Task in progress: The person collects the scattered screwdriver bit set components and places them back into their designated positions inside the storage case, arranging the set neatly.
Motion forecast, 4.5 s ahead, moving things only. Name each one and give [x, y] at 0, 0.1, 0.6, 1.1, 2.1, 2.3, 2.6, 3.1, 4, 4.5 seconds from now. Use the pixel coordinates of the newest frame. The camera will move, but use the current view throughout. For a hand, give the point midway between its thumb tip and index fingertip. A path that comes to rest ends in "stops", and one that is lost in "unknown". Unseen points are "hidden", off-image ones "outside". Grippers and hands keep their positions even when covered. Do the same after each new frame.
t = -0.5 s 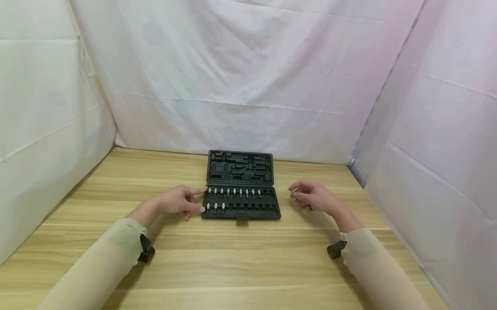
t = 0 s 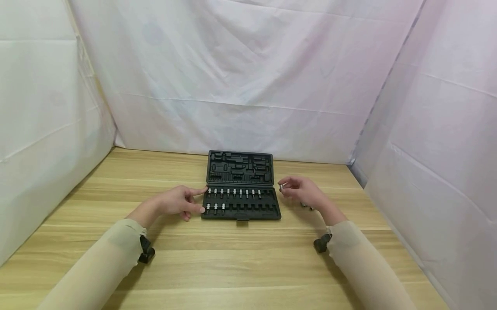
silver screwdriver bit socket: [281, 187] [280, 187] [271, 189] [266, 191] stops
right hand: [281, 188] [280, 187] [271, 189] [266, 191] [264, 188] [265, 188] [265, 188] [265, 188] [317, 192] [323, 201]

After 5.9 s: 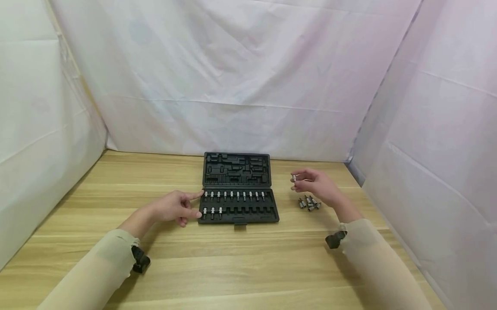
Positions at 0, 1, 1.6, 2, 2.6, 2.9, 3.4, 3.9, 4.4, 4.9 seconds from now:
silver screwdriver bit socket: [294, 179] [275, 180] [269, 191] stops
right hand: [295, 180] [276, 181] [269, 193] [268, 194] [266, 189] stops

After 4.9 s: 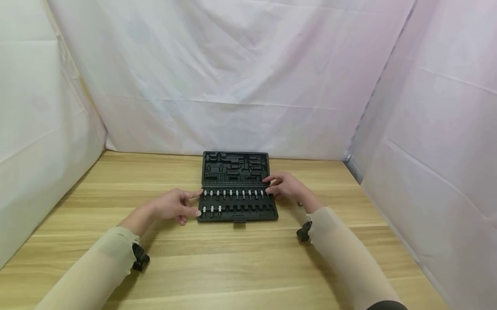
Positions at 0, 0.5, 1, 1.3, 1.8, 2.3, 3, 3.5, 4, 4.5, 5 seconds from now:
silver screwdriver bit socket: hidden hidden hidden hidden [318, 205] [318, 201] [278, 186] [256, 189] [236, 200] [228, 206] [228, 210]
right hand: [266, 186] [288, 183] [314, 197] [320, 205] [321, 210] [321, 201] [279, 186] [256, 189] [235, 202] [227, 207] [227, 210]

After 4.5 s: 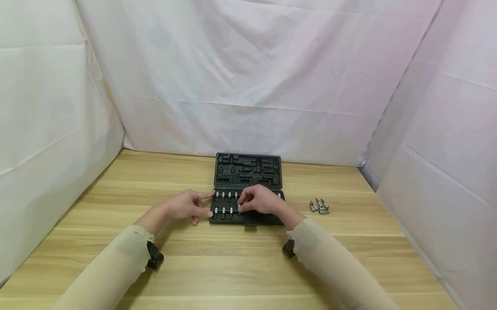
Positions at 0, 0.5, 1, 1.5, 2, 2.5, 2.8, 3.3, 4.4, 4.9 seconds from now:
silver screwdriver bit socket: [323, 203] [323, 203] [323, 203] [323, 203] [323, 203] [323, 203] [323, 203] [325, 204] [309, 192] [284, 190]
right hand: [239, 209] [238, 212] [237, 208] [239, 208] [257, 199] [311, 188] [327, 193] [329, 205] [309, 192] [283, 188]

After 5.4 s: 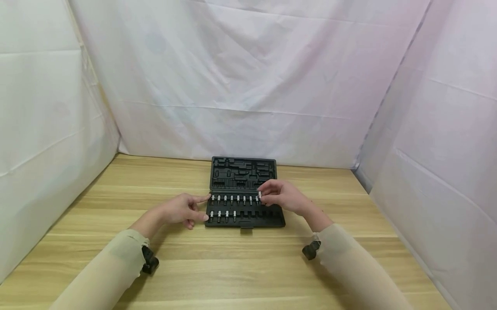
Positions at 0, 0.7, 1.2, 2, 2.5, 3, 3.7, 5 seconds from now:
silver screwdriver bit socket: [260, 195] [242, 208] [242, 213] stops
right hand: [260, 196] [241, 209] [241, 214] [239, 210] [238, 211] [238, 211] [240, 210] [321, 217]

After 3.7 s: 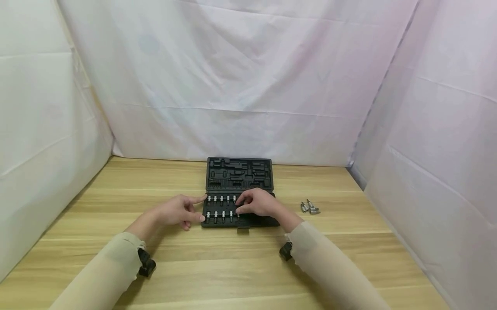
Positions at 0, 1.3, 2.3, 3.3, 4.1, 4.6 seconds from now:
silver screwdriver bit socket: [315, 213] [315, 212] [301, 210] [271, 202] [248, 208] [246, 213]
right hand: [236, 210] [317, 215] [303, 213] [270, 201] [248, 209] [246, 213]

